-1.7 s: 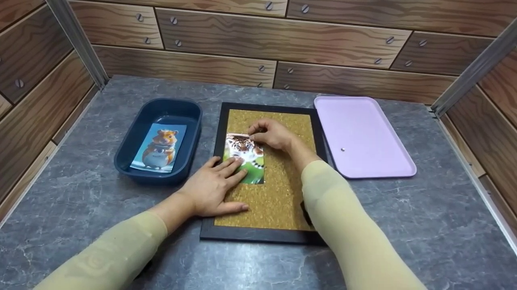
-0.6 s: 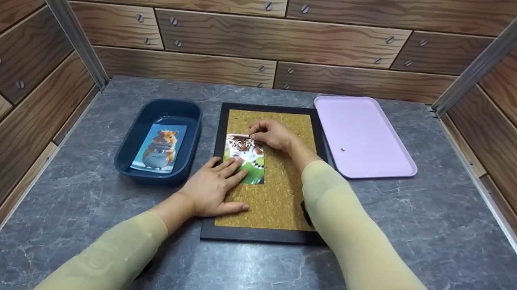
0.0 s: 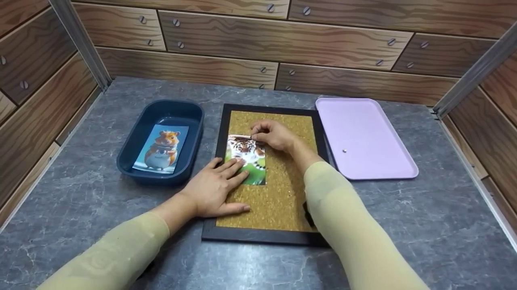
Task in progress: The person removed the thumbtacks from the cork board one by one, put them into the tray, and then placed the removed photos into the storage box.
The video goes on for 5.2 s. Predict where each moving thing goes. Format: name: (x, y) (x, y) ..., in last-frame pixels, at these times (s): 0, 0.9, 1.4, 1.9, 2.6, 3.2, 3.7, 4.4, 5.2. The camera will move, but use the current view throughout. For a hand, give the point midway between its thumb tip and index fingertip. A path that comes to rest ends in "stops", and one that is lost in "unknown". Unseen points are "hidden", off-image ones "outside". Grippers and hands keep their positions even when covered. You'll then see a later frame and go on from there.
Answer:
small metal thumbtack: (251, 137) (253, 134) (257, 131) (273, 125) (295, 118) (311, 114) (324, 115) (340, 121) (351, 126)
right hand: (260, 141) (261, 139) (265, 136) (282, 131) (304, 124) (320, 121) (333, 122) (347, 128) (356, 132)

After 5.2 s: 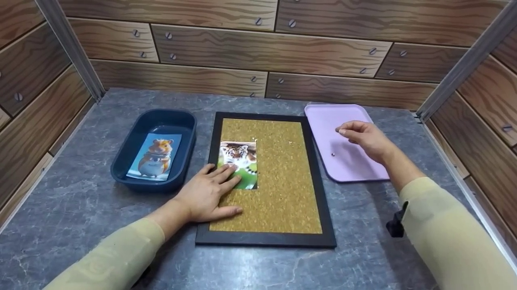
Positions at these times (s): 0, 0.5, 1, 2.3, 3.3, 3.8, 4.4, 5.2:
small metal thumbtack: (338, 130) (341, 134) (344, 139) (341, 154) stops
right hand: (343, 136) (347, 140) (350, 145) (346, 157) (346, 158) (347, 157) (347, 152) (347, 136)

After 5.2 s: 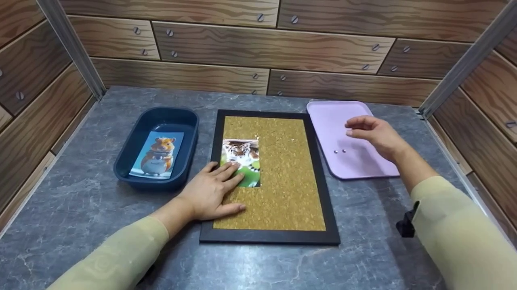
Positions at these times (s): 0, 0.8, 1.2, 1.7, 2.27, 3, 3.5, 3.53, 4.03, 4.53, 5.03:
right hand: (350, 133) (315, 123) (300, 123) (281, 129) (271, 136) (267, 146) stops

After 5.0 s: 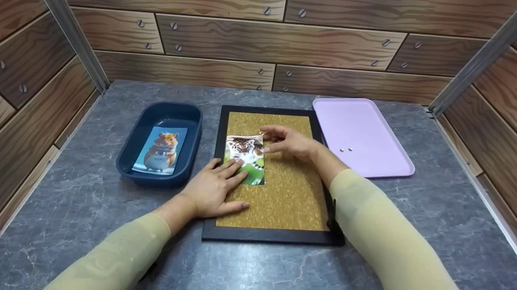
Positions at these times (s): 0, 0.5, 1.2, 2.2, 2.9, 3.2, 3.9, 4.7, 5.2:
right hand: (270, 144) (270, 146) (270, 147) (270, 148) (267, 149) (267, 151) (267, 154) stops

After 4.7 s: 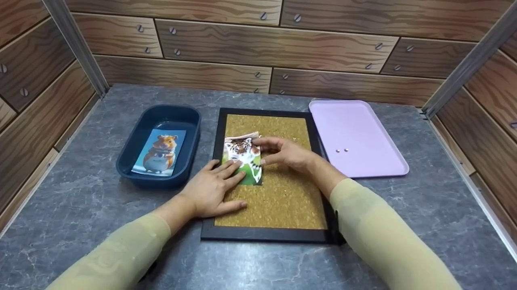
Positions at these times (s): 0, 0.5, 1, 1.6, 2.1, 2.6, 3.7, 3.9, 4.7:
tiger photo: (242, 160) (243, 160) (242, 159) (242, 159) (244, 158) (244, 156) (245, 152) (245, 149) (245, 141)
left hand: (254, 189) (254, 190) (254, 189) (254, 189) (255, 190) (252, 186) (215, 159) (206, 157) (171, 155)
right hand: (264, 157) (265, 157) (265, 156) (265, 156) (265, 156) (266, 154) (268, 150) (269, 148) (268, 139)

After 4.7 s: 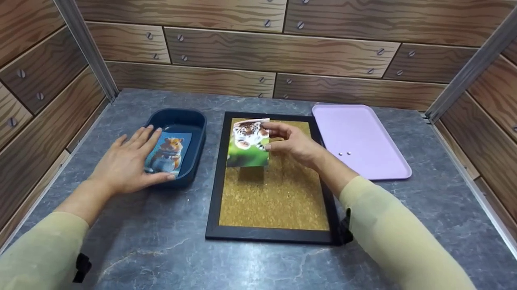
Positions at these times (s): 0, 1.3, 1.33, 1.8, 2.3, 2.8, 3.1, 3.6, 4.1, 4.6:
tiger photo: (249, 143) (234, 126) (233, 126) (218, 123) (201, 122) (187, 126) (182, 128) (180, 135) (177, 141) (175, 145)
left hand: (178, 156) (155, 162) stops
right hand: (271, 141) (258, 125) (258, 124) (244, 122) (227, 121) (214, 124) (209, 127) (206, 133) (202, 139) (200, 142)

